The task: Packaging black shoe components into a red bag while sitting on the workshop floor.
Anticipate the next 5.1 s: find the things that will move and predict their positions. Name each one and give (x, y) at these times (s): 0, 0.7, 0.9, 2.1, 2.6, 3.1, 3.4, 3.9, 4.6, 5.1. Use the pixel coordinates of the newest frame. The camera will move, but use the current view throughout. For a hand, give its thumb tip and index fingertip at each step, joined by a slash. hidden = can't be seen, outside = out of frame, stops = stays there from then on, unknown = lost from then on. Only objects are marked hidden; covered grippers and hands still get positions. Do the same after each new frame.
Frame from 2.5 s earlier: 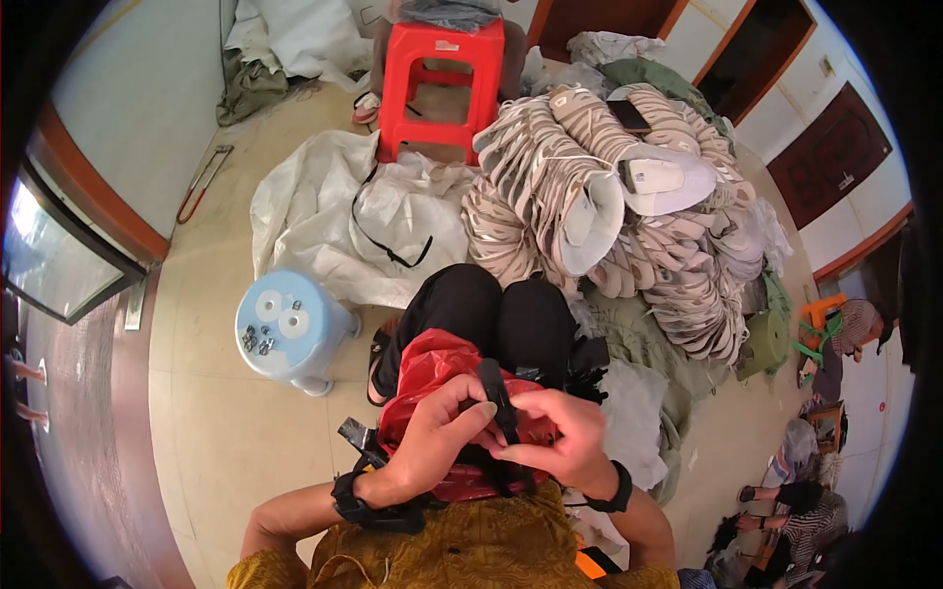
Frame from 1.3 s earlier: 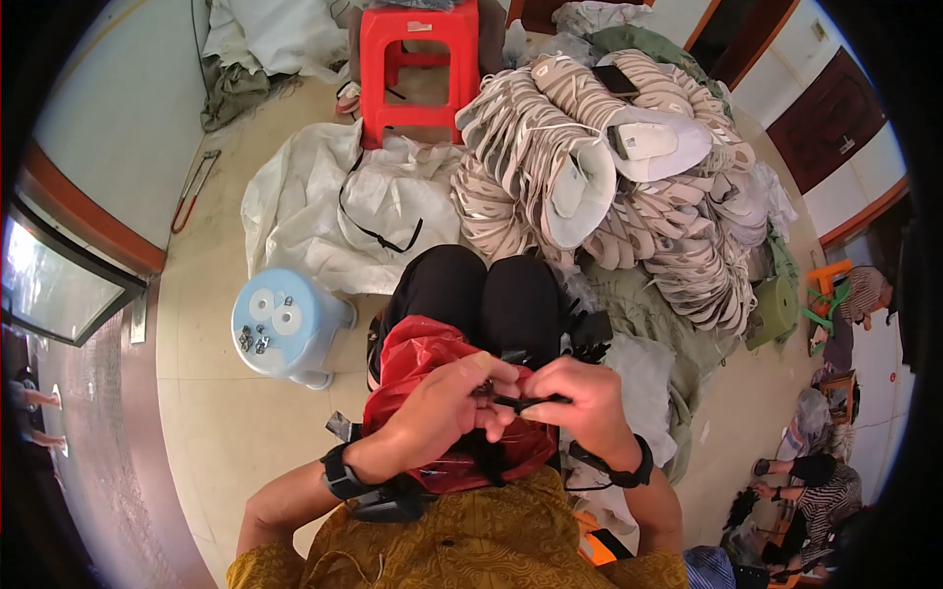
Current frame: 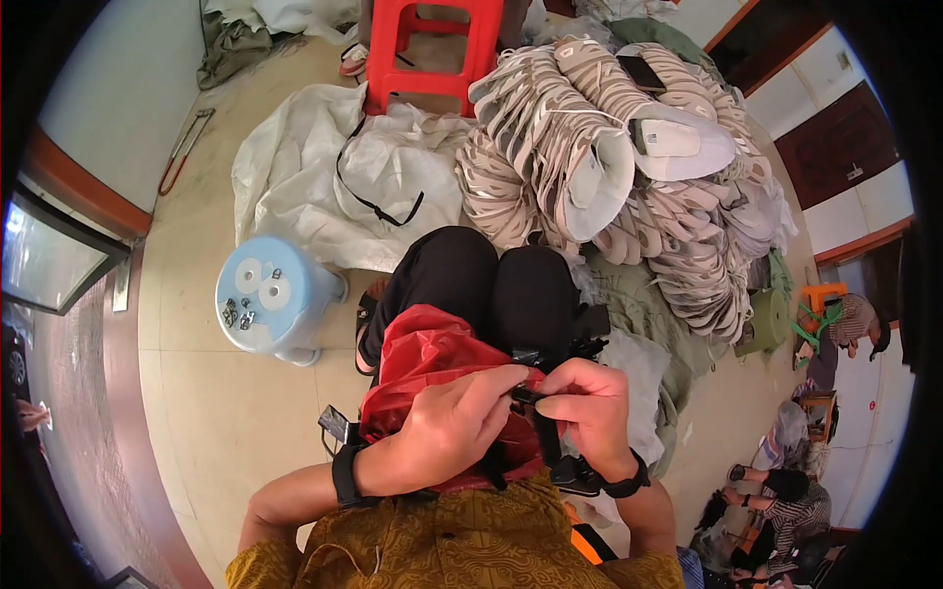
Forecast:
black fabric strap: (541, 417) (522, 433) (520, 434) (511, 429) (515, 437) (509, 449) (508, 447) (498, 457) (488, 425) (510, 434)
small metal buckle: (523, 393) (509, 405) (506, 406) (505, 416) (501, 418) (500, 432) (504, 436) (504, 456) hidden hidden
left hand: (502, 400)/(515, 369) (485, 402)/(497, 398) (487, 408)/(495, 402) (498, 436)/(503, 405) (502, 441)/(513, 406) (495, 450)/(506, 418) (503, 457)/(516, 429) (508, 476)/(514, 446) (510, 455)/(506, 424) (500, 446)/(507, 435)
right hand: (539, 404)/(542, 393) (525, 416)/(526, 407) (520, 414)/(522, 406) (521, 425)/(528, 421) (520, 432)/(524, 420) (510, 439)/(517, 434) (513, 441)/(517, 432) (502, 459)/(505, 454) (502, 445)/(500, 446) (512, 445)/(517, 420)

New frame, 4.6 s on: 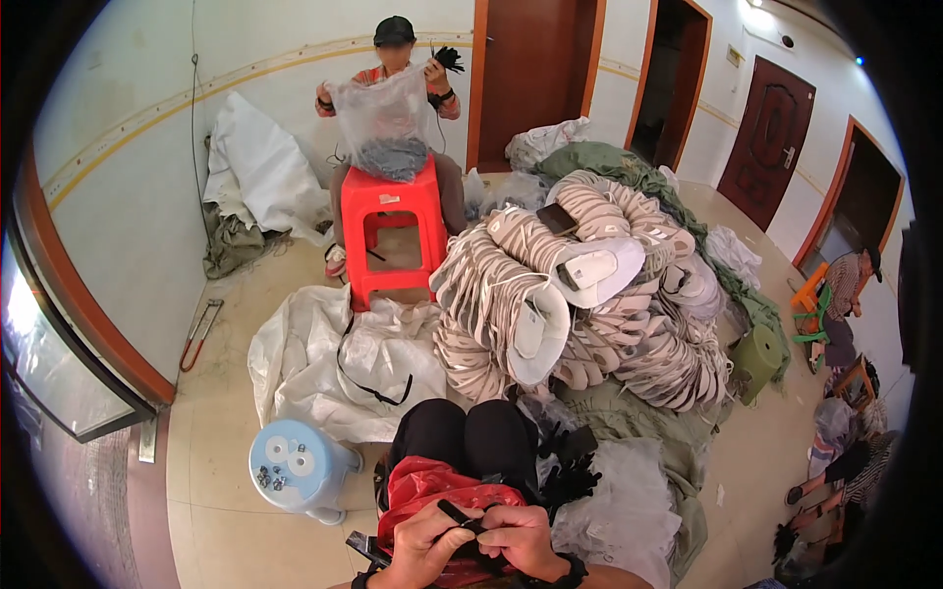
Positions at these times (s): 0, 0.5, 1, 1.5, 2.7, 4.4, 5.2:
left hand: (479, 534)/(472, 514) (477, 533)/(477, 523) (487, 561)/(490, 544) (496, 558)/(500, 549) outside/(497, 585) (474, 545)/(479, 532) (467, 567)/(481, 550)
right hand: (481, 535)/(481, 537) (480, 528)/(479, 510) (486, 553)/(486, 541) (503, 553)/(509, 538) outside (489, 556)/(503, 542) (471, 572)/(478, 566)

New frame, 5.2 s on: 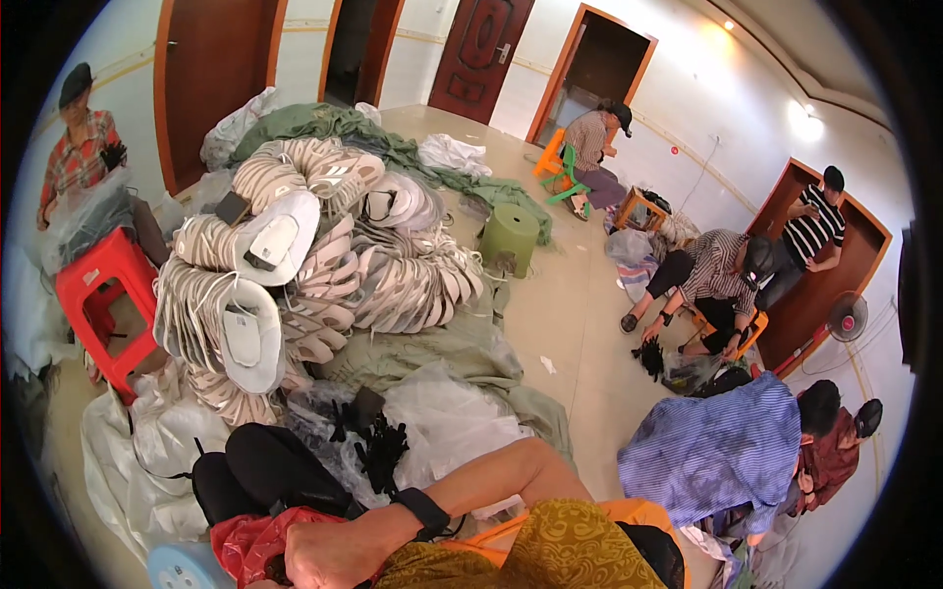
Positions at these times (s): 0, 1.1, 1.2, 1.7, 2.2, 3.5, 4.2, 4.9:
left hand: outside outside/(281, 579) outside/(272, 573) outside/(293, 585) outside (307, 570)/(286, 548) stops
right hand: outside outside/(299, 571) (291, 584)/(298, 567) outside/(338, 577) outside/(357, 577) (316, 559)/(314, 544) (307, 556)/(308, 544) (311, 552)/(293, 538)

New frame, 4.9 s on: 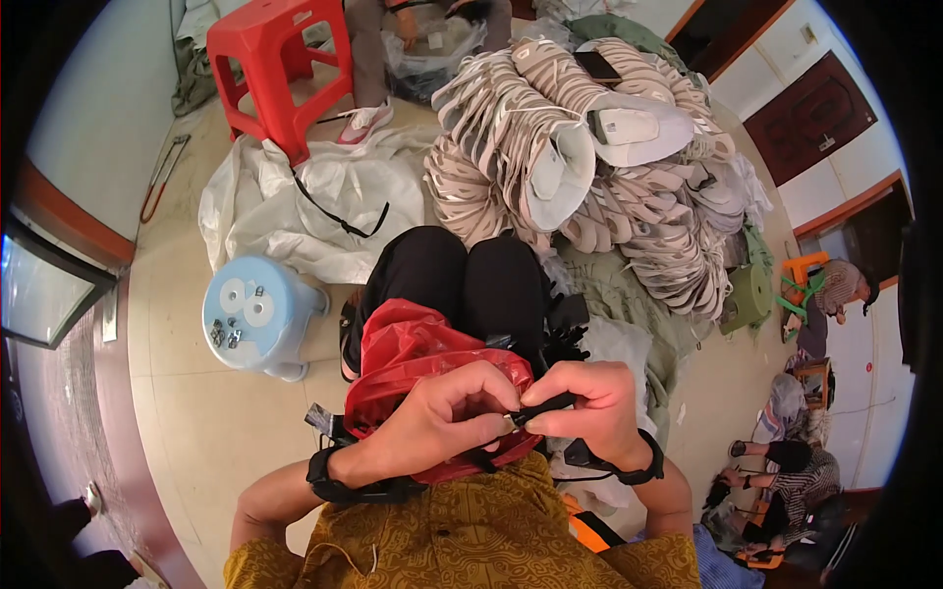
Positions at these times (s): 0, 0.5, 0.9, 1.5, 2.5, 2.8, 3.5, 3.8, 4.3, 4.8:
black fabric strap: (536, 409) (536, 415) (535, 413) (510, 410) (518, 406) (526, 414) (525, 415) (521, 417) (512, 415) (508, 403)
small metal buckle: (510, 423) (518, 423) (511, 422) (511, 407) (494, 415) (503, 421) (498, 428) (496, 428) (492, 425) (488, 416)
left hand: (504, 429)/(511, 407) (503, 432)/(507, 415) (502, 434)/(507, 410) (491, 423)/(498, 396) (487, 419)/(494, 399) (488, 427)/(499, 413) (484, 432)/(497, 417) (482, 434)/(495, 419) (487, 430)/(487, 416) (486, 421)/(481, 408)
right hand: (535, 422)/(531, 395) (530, 421)/(529, 409) (531, 423)/(530, 407) (527, 419)/(529, 399) (528, 417)/(530, 389) (523, 422)/(529, 402) (522, 428)/(529, 391) (520, 430)/(523, 398) (517, 421)/(517, 399) (513, 408)/(511, 390)

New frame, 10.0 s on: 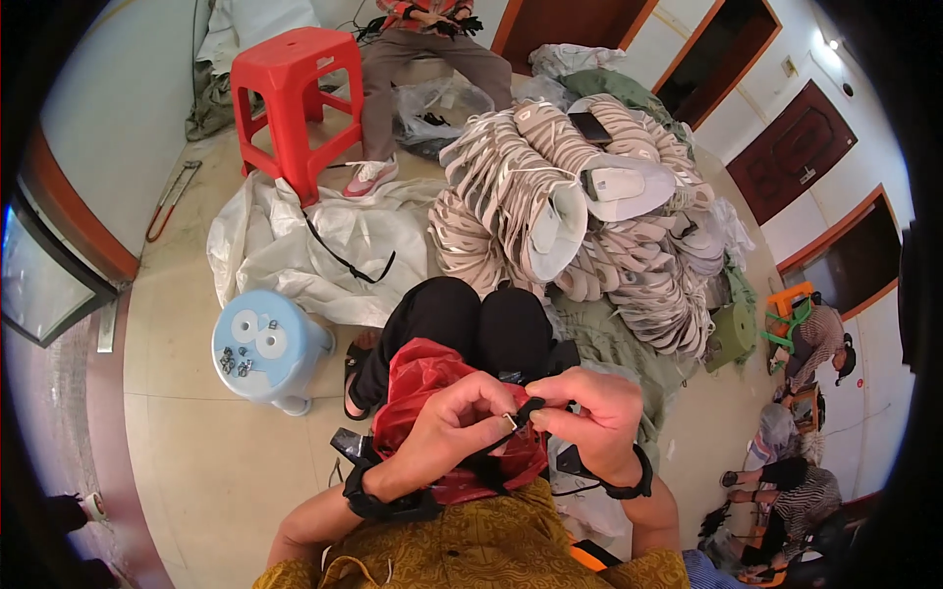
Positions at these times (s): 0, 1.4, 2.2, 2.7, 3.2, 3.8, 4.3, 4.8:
black fabric strap: (523, 414) (542, 377) (561, 367) (568, 362) (561, 363) (558, 357) (556, 360) (554, 367)
small metal buckle: (510, 421) (524, 390) (540, 383) (554, 374) (548, 374) (544, 372) (544, 373) (537, 380)
left hand: (509, 424)/(505, 414) (517, 394)/(514, 380) (538, 385)/(540, 372) (548, 381)/(549, 365) (541, 375)/(544, 362) (536, 373)/(541, 357) (540, 368)/(539, 364) (531, 385)/(540, 361)
right hand: (536, 413)/(534, 390) (560, 373)/(552, 357) (575, 365)/(570, 350) (582, 364)/(580, 344) (576, 363)/(577, 344) stops

